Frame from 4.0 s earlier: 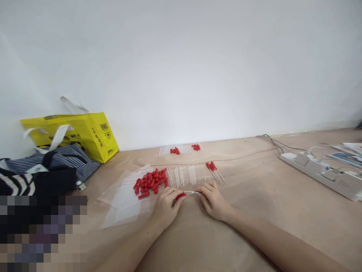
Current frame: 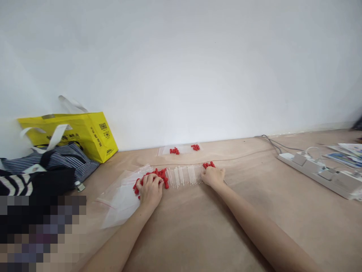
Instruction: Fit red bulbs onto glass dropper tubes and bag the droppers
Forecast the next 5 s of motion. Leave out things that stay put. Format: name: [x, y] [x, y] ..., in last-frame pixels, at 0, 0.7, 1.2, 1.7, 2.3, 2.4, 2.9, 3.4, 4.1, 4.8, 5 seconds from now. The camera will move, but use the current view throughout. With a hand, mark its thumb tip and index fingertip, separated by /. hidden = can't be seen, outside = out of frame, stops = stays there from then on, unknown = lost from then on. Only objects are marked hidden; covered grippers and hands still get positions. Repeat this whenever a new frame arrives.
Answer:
red rubber bulb: hidden [173, 185] [180, 198] [181, 195] [180, 195] [180, 196] [183, 200] [182, 199] [205, 164] stops
glass dropper tube: hidden [206, 181] [198, 189] [194, 193] [190, 196] [191, 196] [192, 199] [193, 198] [211, 174] hidden hidden
left hand: [161, 181]/[162, 183] [170, 188]/[174, 184] [179, 201]/[181, 199] [179, 196]/[182, 197] [182, 195]/[183, 196] [182, 196]/[184, 198] [185, 201]/[186, 205] [186, 200]/[187, 201] [173, 191]/[170, 178] [167, 186]/[162, 185] [167, 185]/[162, 187]
right hand: [205, 173]/[205, 173] [210, 185]/[207, 186] [203, 190]/[199, 192] [199, 194]/[196, 197] [196, 198]/[191, 201] [196, 198]/[192, 200] [197, 199]/[193, 203] [195, 196]/[192, 201] [212, 174]/[210, 172] [211, 173]/[211, 174] [205, 171]/[205, 174]

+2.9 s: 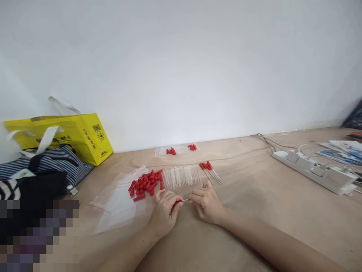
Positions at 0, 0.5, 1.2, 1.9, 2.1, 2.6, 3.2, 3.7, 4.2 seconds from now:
red rubber bulb: [179, 202] [178, 200] [201, 165] stops
glass dropper tube: [189, 200] [189, 198] [207, 174] hidden hidden hidden hidden hidden hidden
glass dropper tube: hidden hidden hidden hidden hidden hidden [201, 181] [187, 193] [188, 197]
left hand: [181, 202]/[182, 206] [182, 201]/[184, 202] [169, 193]/[167, 180] [164, 188]/[159, 187] [163, 186]/[158, 189] [176, 200]/[177, 201] [175, 194]/[178, 196] [176, 194]/[180, 194] [179, 198]/[181, 201]
right hand: [194, 200]/[190, 204] [191, 197]/[189, 202] [209, 174]/[207, 172] [207, 173]/[207, 174] [201, 171]/[202, 174] [201, 171]/[203, 173] [202, 182]/[199, 183] [194, 198]/[187, 197] [197, 198]/[188, 200]

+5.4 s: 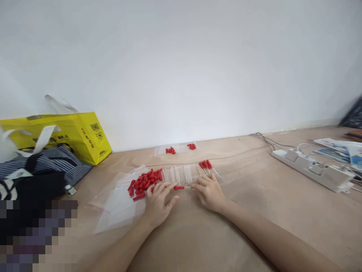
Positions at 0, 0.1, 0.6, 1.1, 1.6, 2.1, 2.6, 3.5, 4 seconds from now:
red rubber bulb: [179, 187] [191, 166] [206, 162] [207, 163] hidden hidden hidden hidden hidden
glass dropper tube: [191, 187] [199, 172] [211, 170] [211, 170] hidden hidden hidden hidden hidden
red rubber bulb: hidden hidden hidden hidden hidden hidden hidden [150, 181] [177, 198]
left hand: [176, 195]/[177, 187] [170, 191]/[169, 181] [164, 190]/[166, 186] [164, 190]/[165, 188] [162, 186]/[158, 183] [156, 184]/[154, 182] [155, 181]/[156, 177] [152, 178]/[153, 180] [174, 202]/[179, 198]
right hand: [196, 188]/[192, 189] [205, 176]/[200, 175] [213, 171]/[211, 169] [210, 171]/[210, 171] [203, 170]/[204, 171] [201, 171]/[202, 172] [200, 188]/[200, 192] [199, 192]/[189, 189] [199, 189]/[194, 190]

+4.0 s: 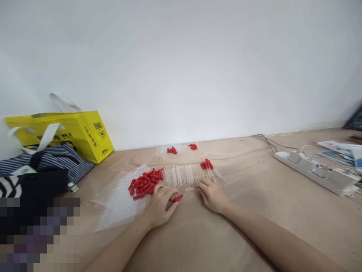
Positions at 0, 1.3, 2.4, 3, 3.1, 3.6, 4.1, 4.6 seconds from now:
red rubber bulb: [178, 198] [176, 194] [178, 197] [186, 173] [197, 166] stops
glass dropper tube: [193, 189] [187, 195] [188, 196] [195, 179] [203, 172] hidden hidden hidden
left hand: [175, 202]/[180, 198] [178, 194]/[180, 196] [182, 199]/[183, 198] [171, 188]/[170, 177] [164, 184]/[163, 177] [156, 182]/[155, 180] [154, 180]/[153, 180] [153, 180]/[156, 177]
right hand: [201, 189]/[195, 190] [193, 197]/[189, 199] [192, 195]/[189, 198] [197, 180]/[196, 184] [203, 172]/[202, 172] [202, 170]/[201, 172] [198, 172]/[200, 176] [199, 176]/[201, 178]

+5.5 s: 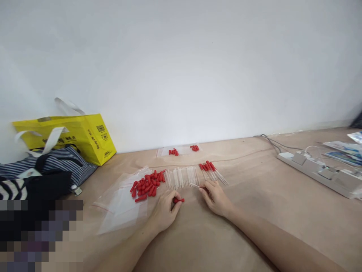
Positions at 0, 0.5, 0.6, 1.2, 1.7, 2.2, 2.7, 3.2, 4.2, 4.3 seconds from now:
red rubber bulb: [179, 200] [179, 195] [179, 194] [177, 197] [178, 200] [179, 201] [179, 202] [179, 202] [200, 165] [202, 165]
glass dropper tube: [196, 186] [192, 192] [191, 192] [189, 198] [190, 198] [190, 200] [190, 200] [190, 200] [205, 173] [206, 173]
left hand: [179, 202]/[182, 202] [178, 196]/[179, 196] [178, 196]/[180, 197] [180, 196]/[182, 198] [182, 200]/[183, 203] [182, 201]/[183, 205] [184, 203]/[185, 203] [182, 202]/[183, 203] [161, 192]/[160, 185] [158, 193]/[158, 186]
right hand: [202, 189]/[201, 193] [199, 194]/[193, 195] [197, 196]/[191, 197] [195, 202]/[188, 202] [203, 200]/[194, 202] [195, 199]/[192, 204] [192, 199]/[189, 204] [192, 199]/[190, 206] [205, 171]/[204, 169] [205, 169]/[205, 168]

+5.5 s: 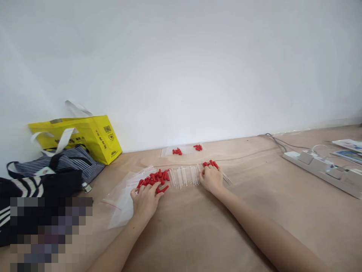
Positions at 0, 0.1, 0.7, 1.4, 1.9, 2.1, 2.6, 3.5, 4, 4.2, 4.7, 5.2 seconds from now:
red rubber bulb: [159, 190] [160, 191] [181, 194] [182, 193] [183, 198] [184, 199] [186, 201] [208, 165] hidden hidden hidden hidden
glass dropper tube: hidden hidden [197, 192] [194, 194] [194, 197] [195, 198] [196, 200] [213, 172] hidden hidden hidden hidden
red rubber bulb: [166, 188] [166, 188] [166, 188] [166, 188] [166, 188] [166, 188] [166, 188] [169, 188] [168, 188] [168, 189] [169, 190] [178, 195]
left hand: [160, 191]/[161, 186] [161, 191]/[162, 187] [178, 197]/[180, 196] [183, 194]/[185, 196] [184, 197]/[187, 200] [186, 199]/[188, 202] [189, 202]/[191, 205] [171, 191]/[171, 187] [167, 192]/[170, 188] [166, 194]/[171, 186] [170, 190]/[172, 186] [180, 196]/[182, 196]
right hand: [202, 172]/[204, 174] [203, 173]/[205, 175] [203, 194]/[197, 194] [197, 199]/[192, 199] [201, 199]/[195, 202] [201, 198]/[196, 201] [198, 198]/[194, 201] [213, 169]/[213, 169] [207, 171]/[208, 173] [206, 172]/[207, 173] [204, 172]/[205, 174] [200, 196]/[198, 199]

